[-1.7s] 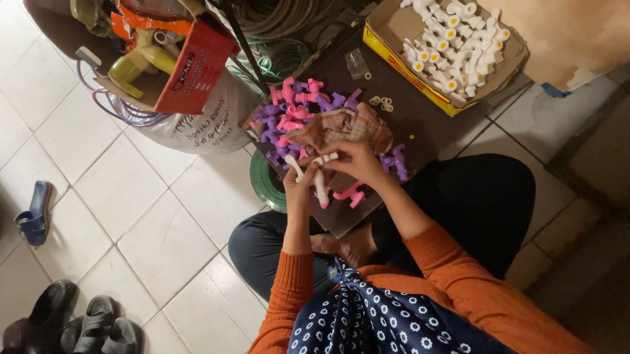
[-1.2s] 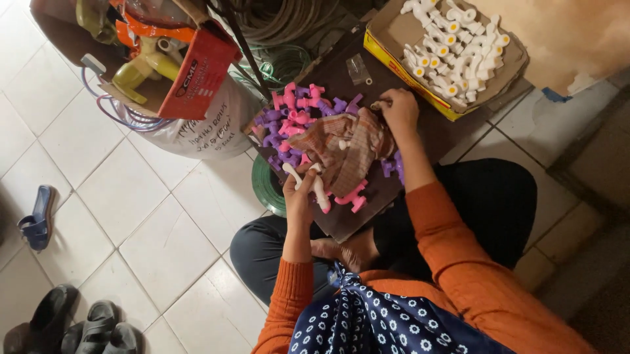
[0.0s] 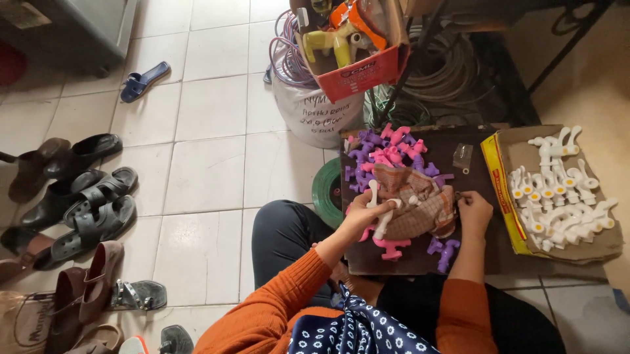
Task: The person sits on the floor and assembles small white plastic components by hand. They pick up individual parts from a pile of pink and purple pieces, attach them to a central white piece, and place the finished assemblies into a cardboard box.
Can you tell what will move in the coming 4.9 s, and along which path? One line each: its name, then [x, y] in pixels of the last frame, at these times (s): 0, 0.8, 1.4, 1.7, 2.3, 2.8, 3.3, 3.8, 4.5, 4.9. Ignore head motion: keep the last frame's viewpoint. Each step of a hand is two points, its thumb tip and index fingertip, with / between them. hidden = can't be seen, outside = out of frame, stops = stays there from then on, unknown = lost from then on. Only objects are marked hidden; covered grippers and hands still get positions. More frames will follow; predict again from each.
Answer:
small white tap nozzle: [412, 201] [412, 201] hidden hidden hidden [415, 190] [399, 194] [398, 194] [403, 195] [403, 196]
left hand: [396, 204]/[391, 196] [398, 204]/[393, 196] [393, 198]/[394, 198] [391, 199]/[393, 200] [385, 197]/[391, 202] [381, 191]/[389, 196] [386, 192]/[391, 198] [389, 193]/[392, 196] [393, 192]/[393, 192] [396, 193]/[395, 193]
right hand: [463, 198]/[463, 193] [464, 196]/[471, 193] [398, 196]/[403, 188] [391, 195]/[398, 187] [400, 189]/[405, 181] [407, 199]/[418, 187] [397, 196]/[394, 186] [392, 197]/[395, 190] [391, 201]/[395, 190] [393, 203]/[396, 190]

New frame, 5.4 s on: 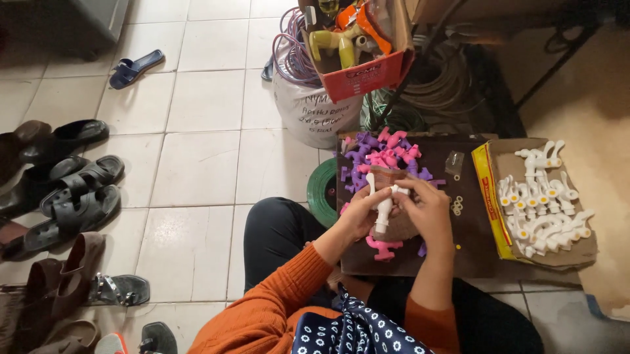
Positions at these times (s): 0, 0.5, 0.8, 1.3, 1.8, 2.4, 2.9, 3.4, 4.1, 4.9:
white plastic tap: [383, 207] [377, 211] [387, 209] [391, 206] [392, 209] [396, 208] [394, 203] [414, 184] [517, 148] [495, 154]
small white tap nozzle: [402, 191] [398, 198] [409, 193] [416, 194] [409, 197] hidden hidden hidden hidden hidden
left hand: [394, 187]/[391, 186] [390, 191]/[387, 190] [399, 190]/[396, 184] [403, 190]/[400, 184] [404, 201]/[401, 190] [412, 212]/[409, 202] [410, 205]/[407, 198] [401, 180]/[418, 171] [406, 240]/[416, 206] [405, 238]/[415, 204]
right hand: [391, 196]/[393, 184] [387, 197]/[390, 189] [404, 186]/[407, 185] [409, 182]/[414, 185] [415, 183]/[417, 194] [424, 191]/[427, 196] [416, 187]/[416, 191] [401, 192]/[415, 182] [509, 158]/[521, 152] [540, 155]/[552, 151]

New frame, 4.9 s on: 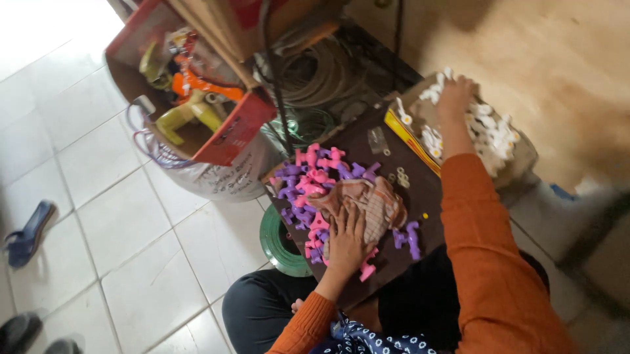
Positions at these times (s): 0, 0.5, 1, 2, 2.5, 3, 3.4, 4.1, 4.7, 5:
white plastic tap: [435, 90] [428, 89] [321, 204] [329, 244] [320, 248] [321, 246] [326, 244] [323, 246] [332, 242] [331, 246]
small white tap nozzle: hidden hidden hidden [332, 225] [328, 228] [330, 226] [334, 224] [356, 214] stops
left hand: [375, 245]/[363, 209] [378, 246]/[363, 209] [317, 216]/[308, 199] [319, 230]/[317, 225] [319, 237]/[316, 229] [320, 231]/[318, 227] [327, 230]/[325, 226] [322, 230]/[320, 228] [321, 226]/[331, 226] [320, 227]/[331, 228]
right hand: [440, 93]/[447, 84] [431, 101]/[436, 87] [331, 223]/[329, 216] [325, 235]/[323, 228] [322, 245]/[321, 222] [326, 234]/[327, 216] [328, 232]/[329, 214] [396, 176]/[400, 171] [349, 210]/[349, 202] [320, 234]/[320, 226]

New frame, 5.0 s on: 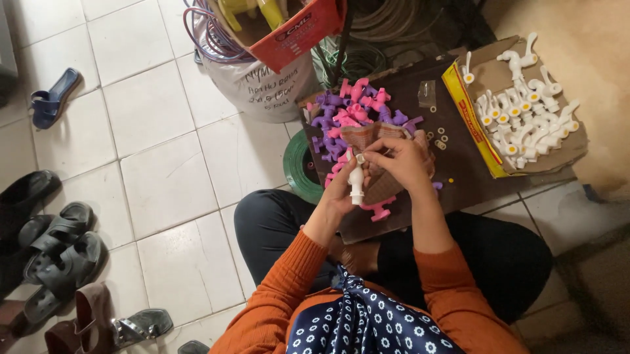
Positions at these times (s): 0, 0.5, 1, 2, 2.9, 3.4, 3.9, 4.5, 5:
white plastic tap: [355, 180] [356, 183] [355, 177] [371, 178] [371, 169] [370, 169] [376, 180] [370, 176] [370, 178]
small white tap nozzle: [388, 155] [387, 153] [387, 151] [374, 160] [395, 160] [390, 159] [382, 165] stops
left hand: [355, 157]/[364, 162] [355, 160]/[365, 166] [349, 157]/[362, 159] [368, 158]/[373, 157] [389, 170]/[379, 154] [387, 174]/[375, 156] [378, 163]/[379, 151] [380, 173]/[371, 156] [380, 170]/[371, 154]
right hand: [362, 156]/[364, 149] [356, 159]/[356, 150] [384, 152]/[390, 143] [366, 169]/[363, 158] [388, 165]/[388, 155] [384, 158]/[388, 154] [375, 177]/[382, 166] [382, 159]/[386, 155] [377, 171]/[382, 158]

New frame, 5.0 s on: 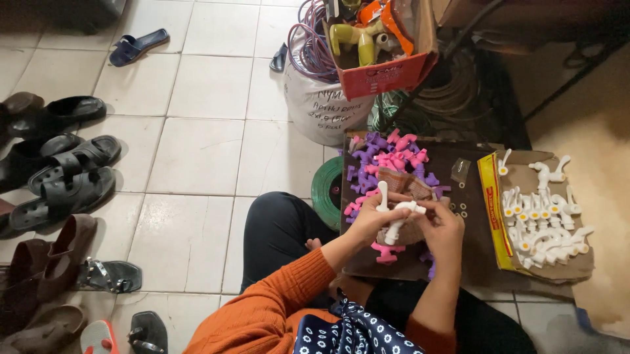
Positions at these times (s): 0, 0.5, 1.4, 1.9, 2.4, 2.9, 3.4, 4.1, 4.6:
white plastic tap: [395, 218] [399, 218] [393, 210] [412, 195] [549, 160] [513, 164] stops
white plastic tap: [548, 174] [548, 174] [548, 174] [548, 174] [548, 174] [548, 174] [533, 169] [413, 193] [374, 210]
small white tap nozzle: [418, 208] [421, 212] [401, 211] hidden hidden hidden hidden hidden hidden
left hand: [414, 212]/[409, 196] [402, 202]/[404, 195] [401, 213]/[398, 203] [389, 184]/[411, 175] [414, 221]/[417, 203] [413, 218]/[417, 199] [413, 217]/[416, 198] [407, 232]/[395, 184] [382, 212]/[382, 206]
right hand: [410, 212]/[419, 202] [408, 212]/[415, 202] [408, 203]/[408, 204] [397, 206]/[408, 191] [542, 163]/[547, 167] [509, 161]/[518, 165] [534, 178]/[551, 172] [409, 205]/[421, 197] [461, 211]/[467, 208]

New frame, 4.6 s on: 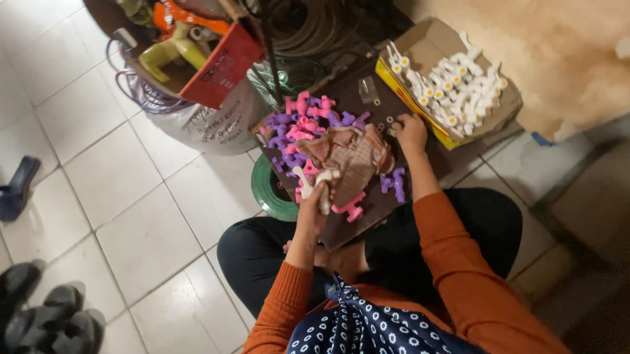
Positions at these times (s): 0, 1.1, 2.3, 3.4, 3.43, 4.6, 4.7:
white plastic tap: [315, 187] [294, 184] [305, 210] [297, 195] stops
left hand: [324, 182]/[322, 176] [314, 170]/[303, 170] [307, 177]/[312, 180] [315, 177]/[308, 169] [316, 177]/[308, 169] [307, 177]/[305, 168] [308, 177]/[305, 168]
right hand: [395, 124]/[399, 118] [313, 153]/[313, 159] [312, 164]/[323, 173] [318, 171]/[323, 175] [319, 172]/[322, 174] [318, 182]/[317, 173] [322, 182]/[320, 171]

